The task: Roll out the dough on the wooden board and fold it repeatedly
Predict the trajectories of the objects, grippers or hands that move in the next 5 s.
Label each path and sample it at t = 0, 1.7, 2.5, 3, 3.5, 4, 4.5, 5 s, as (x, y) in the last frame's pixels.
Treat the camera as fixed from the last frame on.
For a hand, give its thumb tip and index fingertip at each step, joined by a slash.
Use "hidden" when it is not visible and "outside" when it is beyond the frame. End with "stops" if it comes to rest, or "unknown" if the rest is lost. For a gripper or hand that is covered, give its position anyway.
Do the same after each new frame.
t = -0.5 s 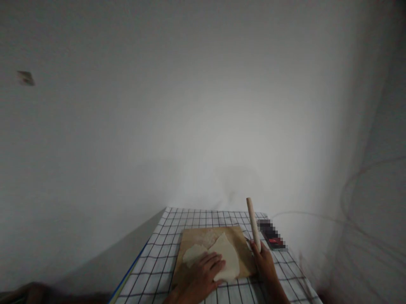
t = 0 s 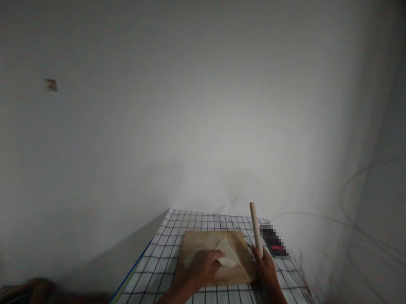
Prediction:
wooden rolling pin: (257, 234) (258, 233) (226, 262) (224, 253) (227, 261) (229, 267) (224, 253) (221, 248)
left hand: (224, 262)/(227, 258) (223, 250)/(223, 236) (211, 235)/(213, 229) (215, 232)/(215, 235) (219, 244)/(218, 235) (220, 255)/(219, 242) (216, 231)/(215, 230) (214, 224)/(213, 226)
right hand: (254, 246)/(252, 250) (255, 245)/(254, 252) (241, 247)/(244, 259) (233, 236)/(231, 236) (239, 249)/(233, 241) (243, 262)/(237, 250) (234, 234)/(232, 234) (230, 228)/(228, 230)

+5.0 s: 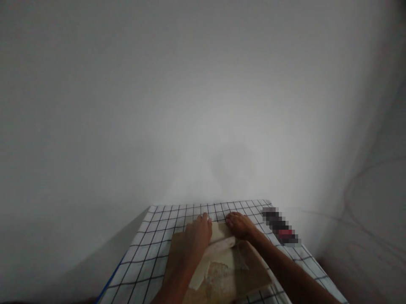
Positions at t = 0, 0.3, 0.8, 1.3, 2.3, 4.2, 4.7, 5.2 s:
wooden rolling pin: (219, 246) (221, 250) (223, 264) (222, 258) (219, 237) (221, 236) (221, 236) (225, 243)
left hand: (208, 219)/(207, 220) (210, 224)/(208, 222) (212, 241)/(212, 230) (211, 233)/(210, 228) (213, 209)/(208, 218) (211, 217)/(211, 211) (212, 217)/(211, 212) (216, 227)/(218, 216)
right hand: (228, 220)/(226, 222) (233, 228)/(231, 222) (244, 255)/(239, 241) (240, 243)/(236, 238) (233, 212)/(232, 213) (228, 214)/(229, 210) (228, 218)/(227, 216) (236, 234)/(237, 225)

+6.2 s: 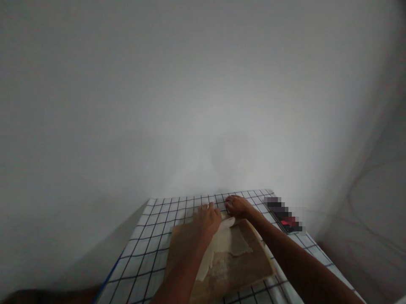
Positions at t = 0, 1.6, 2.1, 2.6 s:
wooden rolling pin: (224, 224) (225, 220) (229, 222) (235, 237)
left hand: (215, 209)/(214, 205) (219, 206)/(219, 206) (221, 211)/(222, 204) (226, 233)/(228, 222)
right hand: (226, 204)/(226, 204) (226, 198)/(229, 203) (234, 206)/(233, 206) (245, 234)/(240, 224)

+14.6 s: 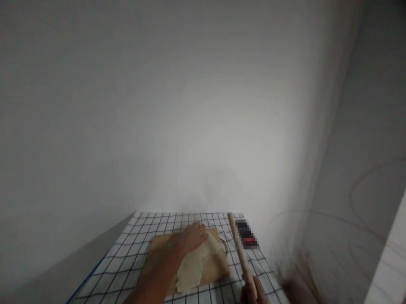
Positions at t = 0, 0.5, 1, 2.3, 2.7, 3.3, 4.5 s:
wooden rolling pin: hidden (262, 257) hidden (191, 270) (190, 269) (186, 257) (184, 254)

